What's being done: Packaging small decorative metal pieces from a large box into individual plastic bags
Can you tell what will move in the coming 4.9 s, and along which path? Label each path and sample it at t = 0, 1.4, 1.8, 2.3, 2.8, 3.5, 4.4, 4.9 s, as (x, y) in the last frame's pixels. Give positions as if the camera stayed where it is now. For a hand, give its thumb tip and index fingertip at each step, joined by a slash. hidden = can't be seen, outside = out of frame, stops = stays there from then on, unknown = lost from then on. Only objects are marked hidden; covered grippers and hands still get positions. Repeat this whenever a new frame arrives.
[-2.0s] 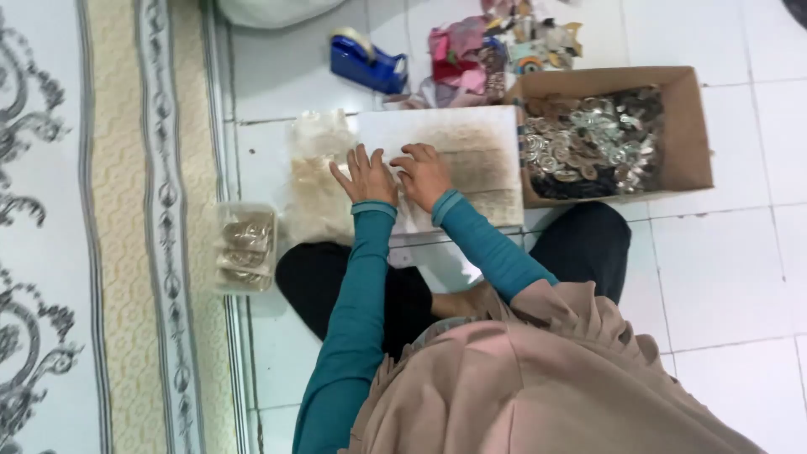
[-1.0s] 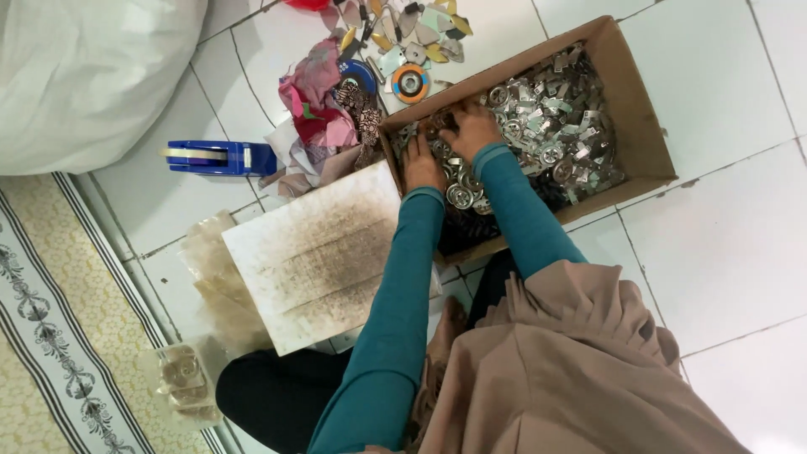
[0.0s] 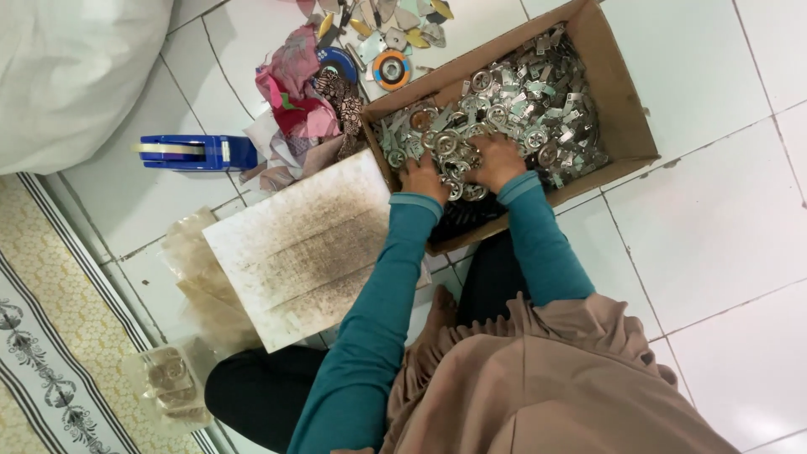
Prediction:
round silver metal ornament: hidden hidden (451, 152) (441, 160) (304, 215) (288, 218) stops
round silver metal ornament: hidden hidden hidden hidden hidden hidden (444, 178) (321, 221)
left hand: (448, 184)/(426, 153) (450, 174)/(448, 154) (444, 157)/(447, 140) (432, 167)/(429, 143) (297, 222)/(292, 209) (311, 193)/(309, 181) (437, 164)/(431, 161) (296, 234)/(295, 234)
right hand: (461, 176)/(468, 139) (455, 159)/(446, 147) (457, 149)/(455, 137) (450, 164)/(451, 144) (305, 204)/(302, 196) (327, 188)/(319, 184) (442, 161)/(446, 149) (318, 226)/(316, 215)

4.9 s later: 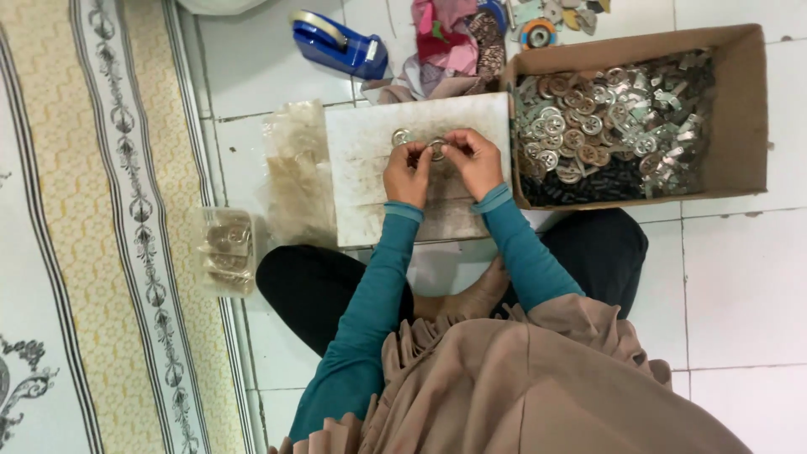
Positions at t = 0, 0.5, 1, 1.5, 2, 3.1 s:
round silver metal ornament: (438, 149) (403, 163) (405, 151) (398, 160) stops
round silver metal ornament: hidden hidden hidden hidden (560, 159) (398, 179)
left hand: (425, 146)/(421, 147) (399, 163)/(392, 164) (412, 153)/(406, 144) (530, 165)/(529, 163) (544, 148)/(547, 145) (399, 179)/(389, 168)
right hand: (442, 148)/(446, 137) (410, 158)/(412, 149) (432, 145)/(435, 139) (548, 166)/(545, 148) (561, 150)/(562, 141) (406, 173)/(406, 158)

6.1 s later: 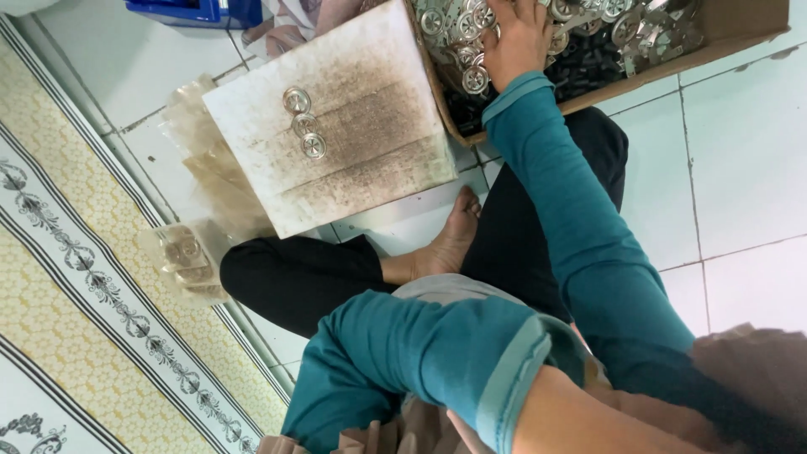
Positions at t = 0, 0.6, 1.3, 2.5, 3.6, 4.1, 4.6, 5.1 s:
round silver metal ornament: hidden hidden (462, 71) (320, 170) stops
round silver metal ornament: hidden hidden hidden hidden hidden hidden (349, 123) (301, 82)
left hand: outside (460, 53)/(466, 23) (447, 37)/(447, 42) (399, 107)/(400, 88) (478, 74)/(484, 70) (487, 100)/(496, 97) (345, 108)/(348, 95) (286, 80)/(282, 54)
right hand: (488, 27)/outside (487, 38)/(484, 12) (461, 36)/(461, 21) (402, 88)/(407, 75) (501, 63)/(494, 34) (510, 60)/(509, 27) (350, 131)/(331, 127) (307, 82)/(282, 74)

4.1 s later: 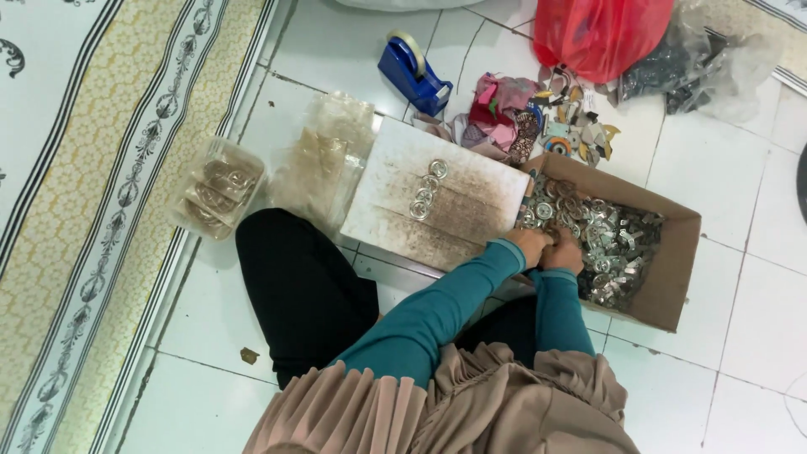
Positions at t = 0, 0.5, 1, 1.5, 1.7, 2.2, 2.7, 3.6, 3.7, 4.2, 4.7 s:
round silver metal ornament: hidden (466, 199) (447, 157) (450, 154) (445, 157) stops
round silver metal ornament: hidden hidden hidden hidden hidden hidden hidden (565, 220) (568, 223) (487, 173) (458, 166)
left hand: (541, 249)/(543, 251) (470, 190)/(471, 186) (442, 149)/(451, 138) (446, 150)/(454, 137) (509, 159)/(521, 140) (526, 234)/(540, 220) (532, 231)/(545, 212) (556, 217)/(565, 204) (561, 219)/(570, 214) (482, 166)/(488, 162) (445, 166)/(451, 165)
right hand: (550, 241)/(557, 227) (475, 202)/(472, 192) (455, 161)/(450, 146) (465, 167)/(457, 141) (515, 181)/(511, 158) (542, 242)/(560, 225) (545, 223)/(556, 216) (580, 223)/(585, 216) (580, 222)/(587, 217) (496, 176)/(500, 171) (461, 176)/(463, 171)

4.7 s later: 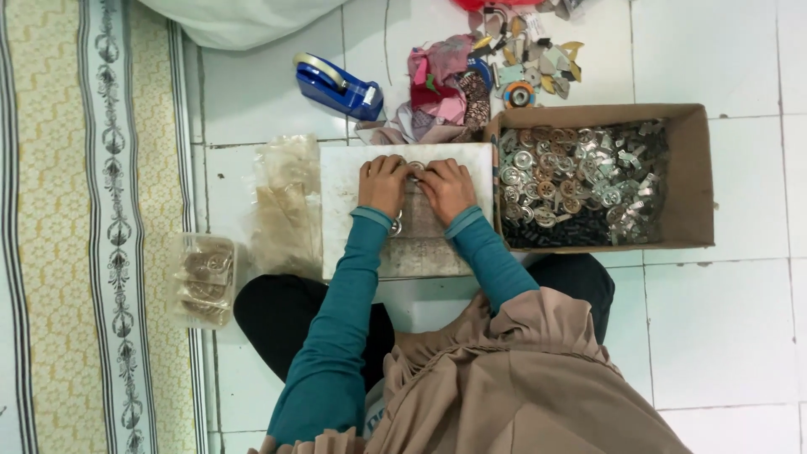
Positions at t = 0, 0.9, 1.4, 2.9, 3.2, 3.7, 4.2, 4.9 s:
round silver metal ornament: hidden hidden (549, 167) (418, 188) (423, 192) stops
round silver metal ornament: hidden hidden hidden hidden hidden hidden (548, 192) (466, 203)
left hand: (403, 175)/(409, 171) (527, 190)/(537, 170) (540, 164)/(548, 151) (433, 196)/(433, 184) (537, 197)/(551, 186) (537, 192)/(540, 182) (539, 186)/(550, 175) (464, 202)/(461, 186)
right hand: (419, 182)/(419, 177) (547, 176)/(560, 161) (559, 167)/(558, 165) (449, 170)/(449, 164) (570, 171)/(568, 163) (554, 190)/(558, 186) (549, 199)/(553, 186) (465, 214)/(468, 209)

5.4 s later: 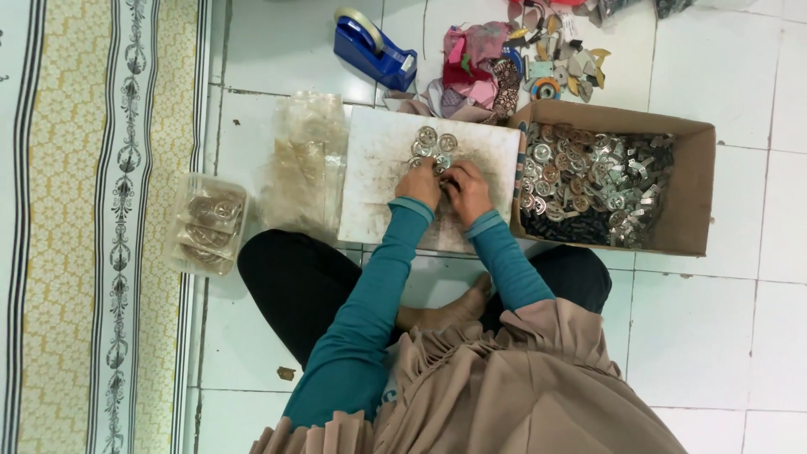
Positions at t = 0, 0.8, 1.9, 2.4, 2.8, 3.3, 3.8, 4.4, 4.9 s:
round bronze metal ornament: hidden hidden (552, 197) (443, 196) (437, 193) (443, 196) stops
round silver metal ornament: hidden hidden hidden hidden hidden hidden hidden (575, 183) (482, 206)
left hand: (433, 178)/(432, 160) (541, 184)/(548, 172) (554, 200)/(545, 200) (441, 217)/(443, 207) (442, 220)/(440, 210) (535, 210)/(547, 201) (544, 190)/(554, 176) (565, 191)/(577, 186) (454, 230)/(473, 218)
right hand: (445, 182)/(442, 174) (565, 185)/(572, 181) (565, 197)/(564, 191) (443, 198)/(447, 183) (441, 192)/(441, 181) (559, 174)/(567, 168) (573, 177)/(582, 163) (586, 172)/(585, 167) (490, 209)/(491, 197)

